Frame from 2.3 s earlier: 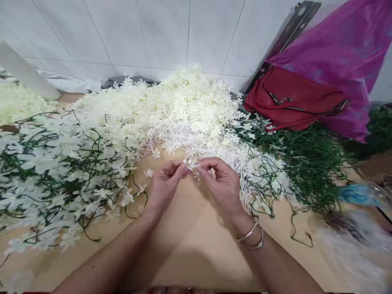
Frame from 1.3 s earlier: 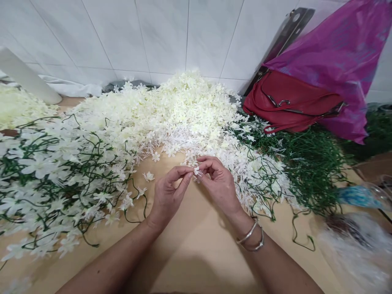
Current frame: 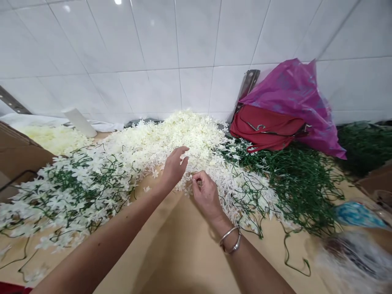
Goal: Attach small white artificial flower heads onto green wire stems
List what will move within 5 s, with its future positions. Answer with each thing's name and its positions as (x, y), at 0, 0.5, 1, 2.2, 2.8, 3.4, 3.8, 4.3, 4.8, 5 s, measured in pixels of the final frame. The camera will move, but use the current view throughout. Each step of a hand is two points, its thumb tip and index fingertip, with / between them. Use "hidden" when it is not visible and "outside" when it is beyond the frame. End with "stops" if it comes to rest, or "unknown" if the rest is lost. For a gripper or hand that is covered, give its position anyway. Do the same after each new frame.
small white flower head: (192, 176) (202, 173) (207, 169) (219, 172) (186, 198) (183, 195) (178, 204) (184, 193) stops
green wire stem: hidden hidden hidden (198, 185) (180, 169) (177, 183) (180, 195) stops
left hand: (186, 157)/(189, 151) (187, 163)/(191, 165) (188, 175)/(191, 175) (191, 187)/(191, 182) (170, 170)/(170, 174) (167, 188)/(168, 192) (176, 199)/(187, 197) (175, 197)/(182, 197) (176, 198)/(180, 200) (177, 199)/(180, 201)
right hand: (195, 180)/(193, 182) (203, 173)/(202, 174) (210, 169)/(208, 169) (216, 170)/(223, 172) (188, 200)/(187, 201) (179, 194)/(185, 197) (177, 204)/(182, 209) (179, 194)/(185, 195) (180, 197)/(186, 199) (180, 198)/(185, 199)

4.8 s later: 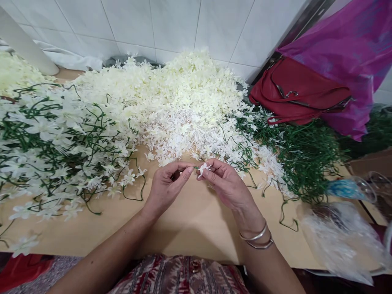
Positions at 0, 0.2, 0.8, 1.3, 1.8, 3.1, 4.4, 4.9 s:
small white flower head: (203, 168) (203, 168) (199, 170) (199, 169) (201, 168) (166, 155) hidden hidden
left hand: (191, 169)/(195, 171) (193, 170)/(194, 172) (193, 172)/(193, 176) (192, 171)/(193, 176) (194, 170)/(195, 176) (167, 152)/(178, 155) (159, 141)/(160, 137) (193, 158)/(192, 150)
right hand: (201, 170)/(202, 171) (201, 171)/(202, 171) (197, 171)/(198, 173) (194, 170)/(196, 173) (198, 171)/(200, 170) (200, 169)/(200, 166) (187, 160)/(179, 153) (230, 136)/(230, 135)

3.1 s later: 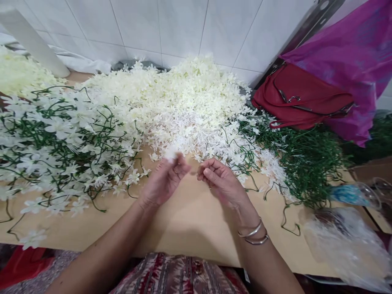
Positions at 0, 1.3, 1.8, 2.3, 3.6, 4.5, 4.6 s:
small white flower head: hidden hidden hidden hidden (189, 156) (198, 148) (197, 148)
green wire stem: hidden hidden (238, 144) (189, 161) (186, 174) stops
left hand: (172, 153)/(182, 156) (163, 142)/(165, 138) (196, 159)/(195, 152) (183, 150)/(181, 145) (185, 154)/(183, 157) (180, 151)/(176, 150) (181, 150)/(177, 150)
right hand: (203, 170)/(203, 167) (190, 161)/(182, 154) (232, 139)/(232, 138) (185, 160)/(187, 160) (196, 154)/(190, 152) (200, 149)/(201, 144) (201, 148)/(201, 145)

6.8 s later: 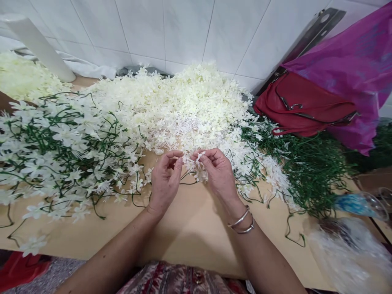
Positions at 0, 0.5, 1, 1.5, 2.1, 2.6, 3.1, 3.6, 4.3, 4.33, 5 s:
small white flower head: (200, 156) (210, 155) (201, 162) (198, 164) (193, 164) (193, 165) (192, 164) (193, 163) (194, 166) (194, 166) hidden
green wire stem: (189, 182) (189, 183) (191, 165) (193, 166) (189, 167) (189, 168) (189, 168) (190, 167) (191, 168) (191, 169) hidden
left hand: (182, 159)/(183, 155) (187, 174)/(187, 175) (188, 163)/(190, 163) (190, 165)/(191, 167) (192, 164)/(190, 167) (193, 164)/(191, 168) (192, 166)/(190, 170) (193, 163)/(191, 168) (192, 166)/(191, 170) (192, 166)/(191, 171) (167, 149)/(170, 158)
right hand: (200, 155)/(203, 157) (210, 151)/(215, 152) (200, 160)/(203, 161) (198, 163)/(200, 166) (193, 162)/(196, 165) (192, 161)/(196, 164) (190, 163)/(194, 166) (193, 163)/(194, 161) (192, 165)/(195, 167) (192, 165)/(195, 167) (199, 156)/(199, 160)

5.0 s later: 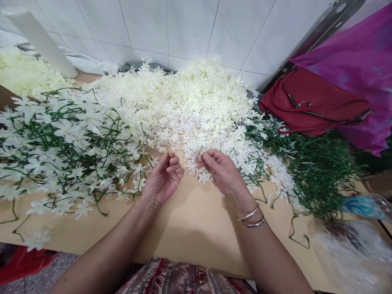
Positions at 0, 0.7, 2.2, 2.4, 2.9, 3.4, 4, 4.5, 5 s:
tiny white flower stamen: hidden hidden hidden hidden (260, 169) (253, 187) (243, 176) (231, 160) (228, 165)
left hand: (169, 146)/(173, 156) (160, 157)/(162, 153) (163, 161)/(167, 161) (150, 145)/(156, 142) (150, 143)/(151, 144) (154, 140)/(157, 141) (189, 185)/(191, 180) (205, 162)/(207, 159) (210, 155)/(207, 158)
right hand: (202, 154)/(201, 158) (229, 151)/(228, 153) (169, 156)/(168, 161) (181, 155)/(179, 161) (264, 176)/(259, 172) (256, 194)/(249, 186) (247, 179)/(242, 175) (231, 160)/(232, 159) (227, 166)/(232, 162)

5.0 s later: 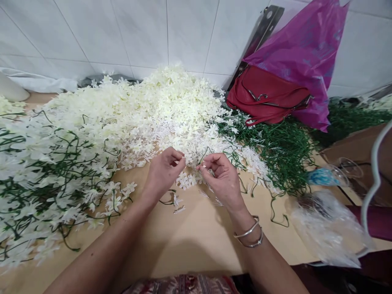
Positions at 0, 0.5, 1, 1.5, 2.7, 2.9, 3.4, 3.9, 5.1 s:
small white flower head: (184, 161) (192, 164) (196, 163) (197, 162) (197, 162) (194, 160) (197, 160) (199, 161) (206, 160)
left hand: (185, 160)/(182, 163) (194, 163)/(190, 166) (196, 168)/(194, 169) (194, 168)/(196, 171) (200, 165)/(196, 160) (198, 160)/(193, 158) (199, 163)/(195, 161) (200, 164)/(197, 163) (169, 192)/(169, 192)

